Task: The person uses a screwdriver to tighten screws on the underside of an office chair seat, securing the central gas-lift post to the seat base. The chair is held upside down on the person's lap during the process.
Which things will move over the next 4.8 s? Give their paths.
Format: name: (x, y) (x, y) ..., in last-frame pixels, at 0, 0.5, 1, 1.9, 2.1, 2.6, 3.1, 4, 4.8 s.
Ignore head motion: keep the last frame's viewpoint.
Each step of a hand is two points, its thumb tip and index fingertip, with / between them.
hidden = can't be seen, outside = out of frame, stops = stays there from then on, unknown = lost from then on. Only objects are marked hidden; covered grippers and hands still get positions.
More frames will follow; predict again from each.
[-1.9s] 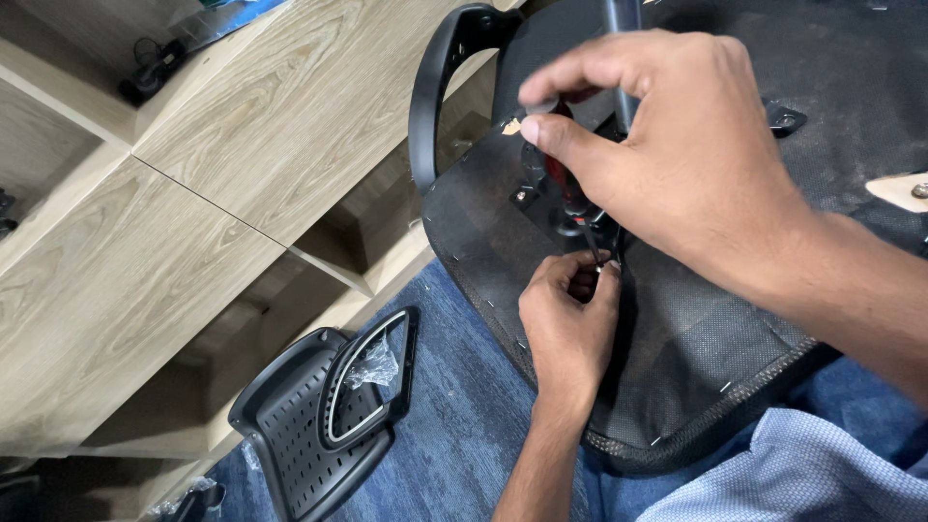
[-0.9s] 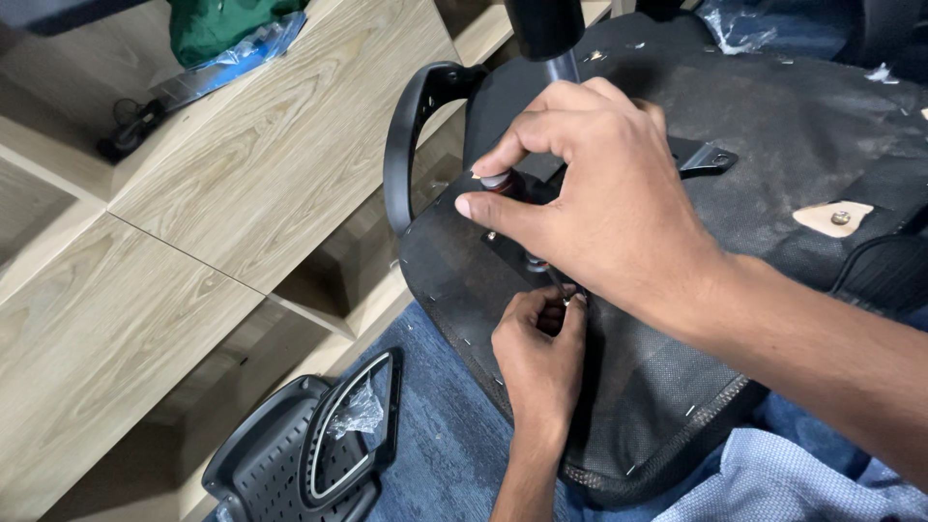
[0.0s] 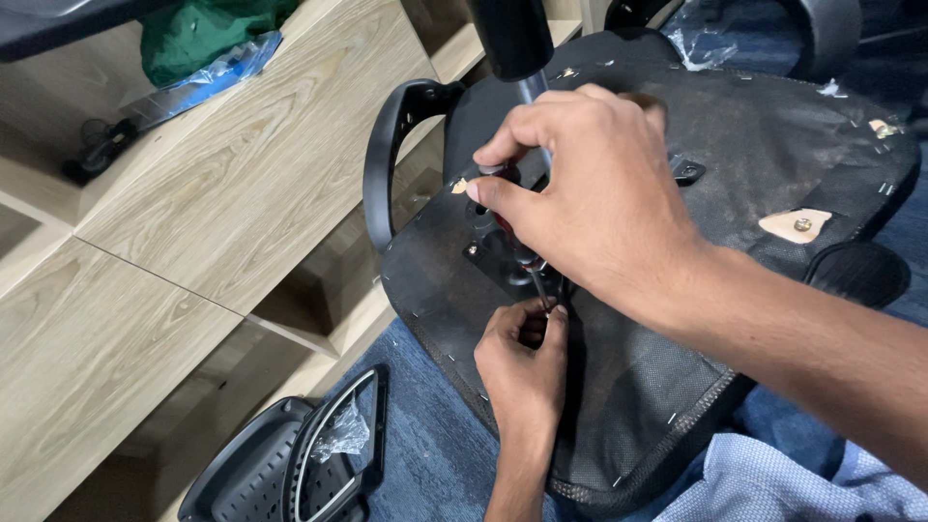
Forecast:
red and black screwdriver: (515, 236) (506, 244) stops
right hand: (473, 184)/(484, 161) (456, 213)/(472, 201) (459, 215)/(460, 187) (463, 209)/(479, 197) (466, 205)/(463, 188) (462, 208)/(465, 194) (450, 213)/(467, 195) (467, 198)/(467, 172) (472, 210)/(471, 188)

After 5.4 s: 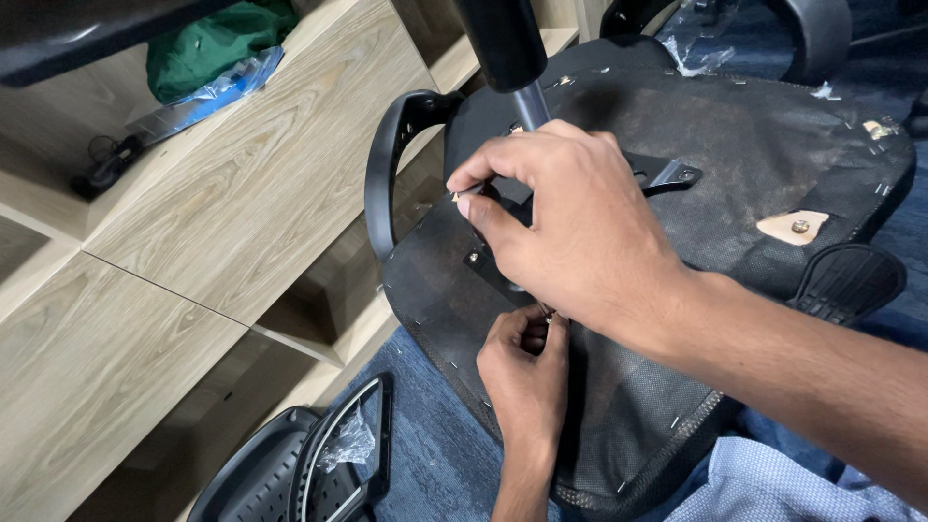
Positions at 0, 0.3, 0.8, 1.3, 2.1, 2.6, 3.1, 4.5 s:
right hand: (468, 210)/(466, 199) (450, 224)/(465, 205) (457, 206)/(461, 184) (477, 208)/(474, 183) (476, 209)/(474, 187) (477, 203)/(472, 181) (482, 194)/(481, 181) (488, 197)/(482, 183)

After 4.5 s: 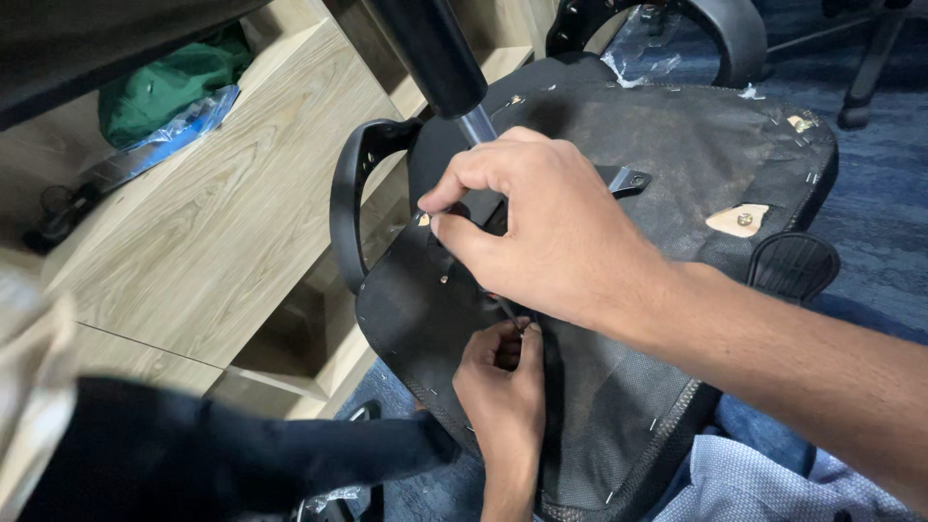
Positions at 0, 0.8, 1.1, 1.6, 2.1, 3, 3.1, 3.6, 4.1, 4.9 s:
right hand: (441, 227)/(435, 213) (424, 232)/(441, 212) (431, 214)/(417, 178) (432, 218)/(434, 200) (431, 234)/(440, 219) (443, 227)/(440, 201) (434, 226)/(432, 203) (445, 228)/(443, 197) (425, 226)/(433, 209) (423, 223)/(420, 208)

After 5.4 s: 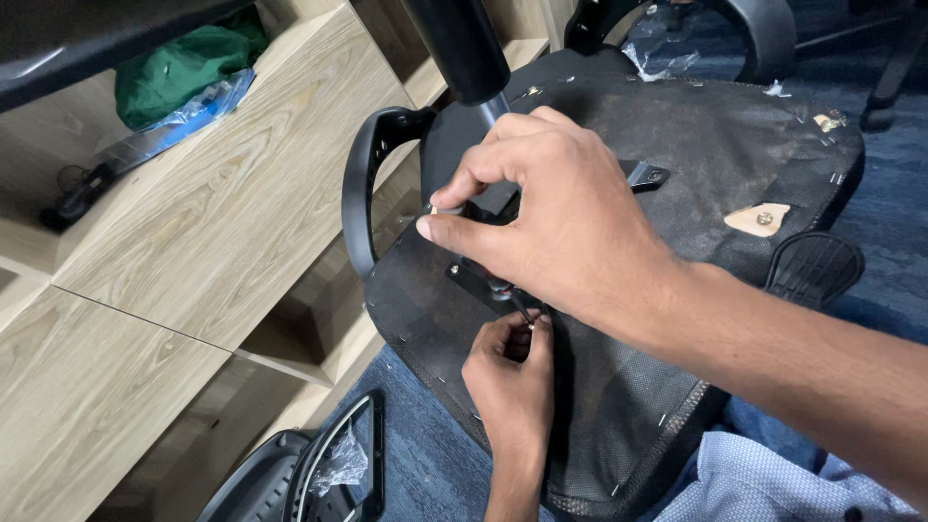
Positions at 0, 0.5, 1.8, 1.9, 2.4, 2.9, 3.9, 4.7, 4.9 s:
right hand: (437, 228)/(453, 213) (459, 205)/(455, 188) (469, 212)/(461, 187) (445, 215)/(449, 196) (463, 217)/(454, 194) (456, 205)/(451, 187) (428, 231)/(451, 212) (440, 217)/(458, 198) (461, 212)/(453, 182)

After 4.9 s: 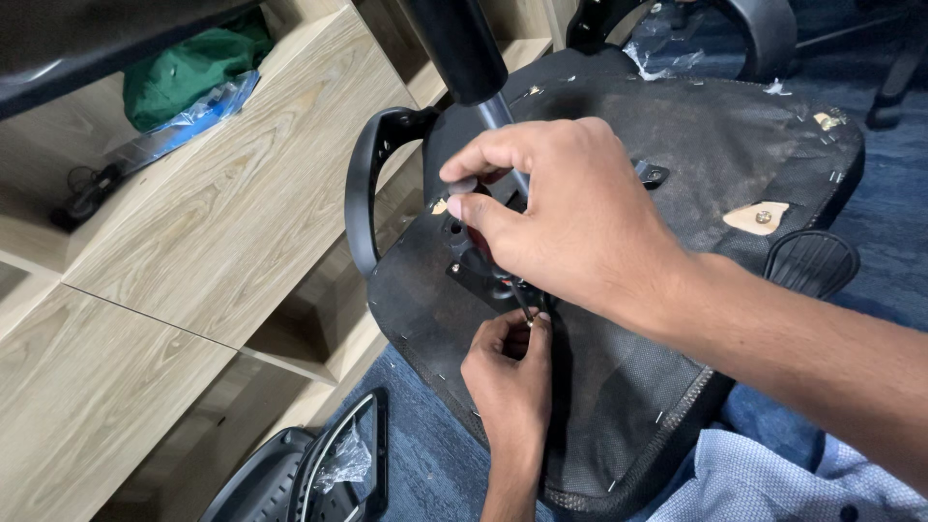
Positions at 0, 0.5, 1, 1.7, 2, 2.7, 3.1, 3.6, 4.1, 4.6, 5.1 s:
right hand: (463, 210)/(455, 181) (449, 217)/(453, 194) (447, 214)/(469, 192) (435, 223)/(455, 203) (449, 210)/(442, 189) (470, 200)/(469, 181) (461, 189)/(449, 152) (458, 206)/(458, 181) (453, 219)/(470, 186) (436, 229)/(441, 202) (462, 214)/(450, 192)

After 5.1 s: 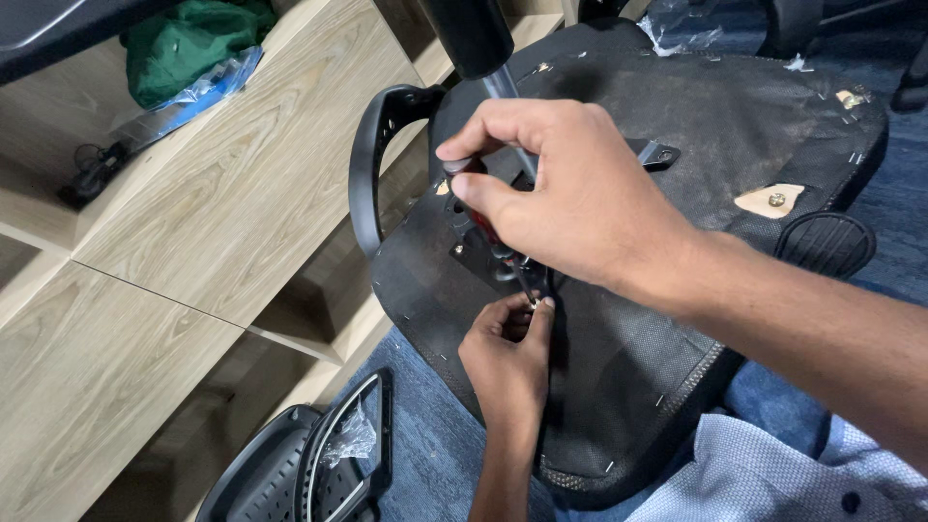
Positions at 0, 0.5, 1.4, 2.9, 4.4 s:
right hand: (465, 189)/(453, 167) (457, 171)/(447, 156) (431, 201)/(448, 172) (453, 188)/(447, 160) (457, 197)/(440, 178)

